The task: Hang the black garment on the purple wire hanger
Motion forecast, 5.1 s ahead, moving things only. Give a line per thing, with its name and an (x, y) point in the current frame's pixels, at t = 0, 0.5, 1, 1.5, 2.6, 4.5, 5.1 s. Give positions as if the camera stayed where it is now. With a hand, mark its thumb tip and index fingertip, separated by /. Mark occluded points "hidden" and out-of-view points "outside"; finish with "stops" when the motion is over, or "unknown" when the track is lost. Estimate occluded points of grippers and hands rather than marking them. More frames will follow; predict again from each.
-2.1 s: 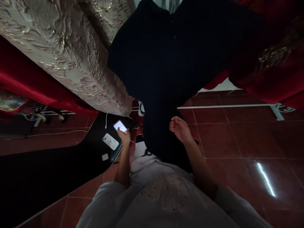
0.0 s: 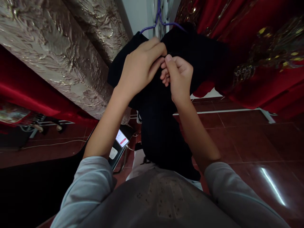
black garment: (161, 104) (159, 108) (163, 130) (163, 129) (159, 116) (164, 104) (160, 126)
purple wire hanger: (160, 23) (160, 23) (160, 23) (160, 23) (160, 23) (160, 23) (127, 62)
left hand: (166, 59)/(167, 63) (100, 53)/(112, 60) (151, 96)/(152, 99) (158, 108)/(159, 108) (122, 89)/(119, 90) (132, 47)/(132, 42) (143, 61)/(146, 59)
right hand: (171, 48)/(163, 68) (153, 86)/(154, 97) (179, 105)/(179, 105) (164, 90)/(171, 95) (175, 65)/(184, 72) (263, 14)/(221, 26) (168, 88)/(165, 78)

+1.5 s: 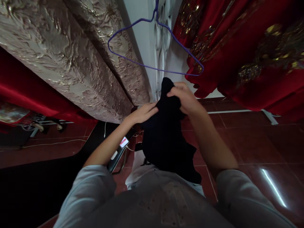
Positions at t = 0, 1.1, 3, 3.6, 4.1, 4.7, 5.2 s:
black garment: (164, 130) (160, 116) (165, 104) (160, 127) (156, 119) (163, 104) (163, 102)
purple wire hanger: (156, 43) (156, 43) (163, 20) (128, 61) (169, 52) (174, 9) (175, 21)
left hand: (158, 109)/(160, 109) (122, 89)/(119, 90) (132, 46)/(132, 41) (143, 60)/(147, 58) (159, 75)/(157, 68) (140, 92)/(136, 85) unknown
right hand: (165, 91)/(172, 95) (177, 64)/(186, 72) (273, 9)/(227, 23) (169, 88)/(166, 78) unknown

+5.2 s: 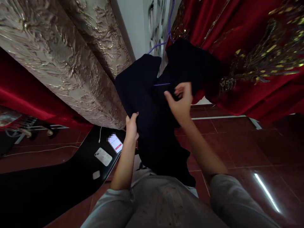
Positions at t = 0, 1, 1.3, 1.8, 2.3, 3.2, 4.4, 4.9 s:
black garment: (158, 107) (158, 104) (161, 104) (156, 111) (160, 118) (156, 125) (165, 107) (159, 111)
right hand: (167, 91)/(175, 86) (161, 95)/(160, 103) (165, 50)/(162, 66) (157, 88)/(162, 95) (170, 107)/(170, 112) (162, 83)/(163, 80) (219, 68)/(221, 70) unknown

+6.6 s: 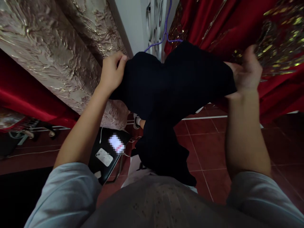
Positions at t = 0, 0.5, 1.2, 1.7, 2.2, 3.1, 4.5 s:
black garment: (161, 108) (157, 126) (154, 119) (159, 111) (159, 114) (155, 106) (152, 110)
purple wire hanger: (165, 41) (131, 48) (137, 59) (155, 41) (153, 48) stops
left hand: (132, 55)/(128, 66) (136, 50)/(151, 57) (115, 63)/(110, 55) (151, 103)/(155, 85) (154, 103)/(153, 97) (151, 118)/(154, 120) (103, 56)/(109, 52)
right hand: (230, 49)/(213, 61) (169, 119)/(168, 110) (194, 47)/(193, 52) (218, 57)/(209, 65) (159, 102)/(161, 111) (154, 118)/(154, 122) (150, 92)/(153, 101)

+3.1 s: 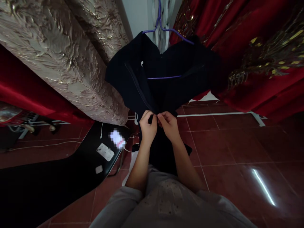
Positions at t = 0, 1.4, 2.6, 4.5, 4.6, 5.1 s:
black garment: (159, 101) (156, 106) (160, 125) (165, 102) (167, 98) (157, 126)
purple wire hanger: (161, 35) (161, 35) (161, 35) (160, 26) (158, 17) (123, 71)
left hand: (155, 114)/(158, 117) (104, 41)/(110, 38) (145, 111)/(143, 107) (130, 49)/(126, 54) (131, 47)/(126, 53) (134, 64)/(136, 68)
right hand: (158, 114)/(158, 119) (154, 86)/(157, 95) (162, 83)/(159, 81) (259, 26)/(221, 37) (275, 15)/(230, 23) (172, 91)/(167, 80)

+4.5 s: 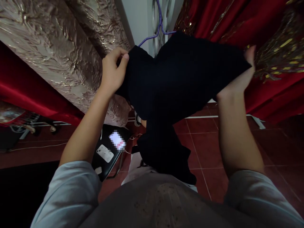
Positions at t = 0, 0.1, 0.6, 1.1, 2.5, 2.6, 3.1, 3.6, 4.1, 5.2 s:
black garment: (164, 104) (166, 101) (156, 127) (155, 123) (162, 104) (161, 104) (163, 101) (163, 108) (161, 111) (158, 124)
purple wire hanger: (160, 34) (157, 26) (125, 75) (151, 74) (175, 37) stops
left hand: (131, 54)/(128, 59) (132, 52)/(128, 57) (135, 68)/(136, 72) (139, 83)/(144, 82) (144, 116)/(137, 109) (157, 119)/(157, 114) (163, 113)/(165, 116) (173, 64)/(175, 64) (127, 79)/(129, 83) (132, 111)/(132, 107)
right hand: (251, 35)/(217, 44) (264, 27)/(224, 32) (171, 94)/(166, 84) (174, 98)/(178, 78) (162, 116)/(167, 124) (163, 115)/(167, 123) (181, 56)/(176, 73) (174, 58)/(173, 71) (155, 89)/(158, 97) (166, 76)/(163, 74)

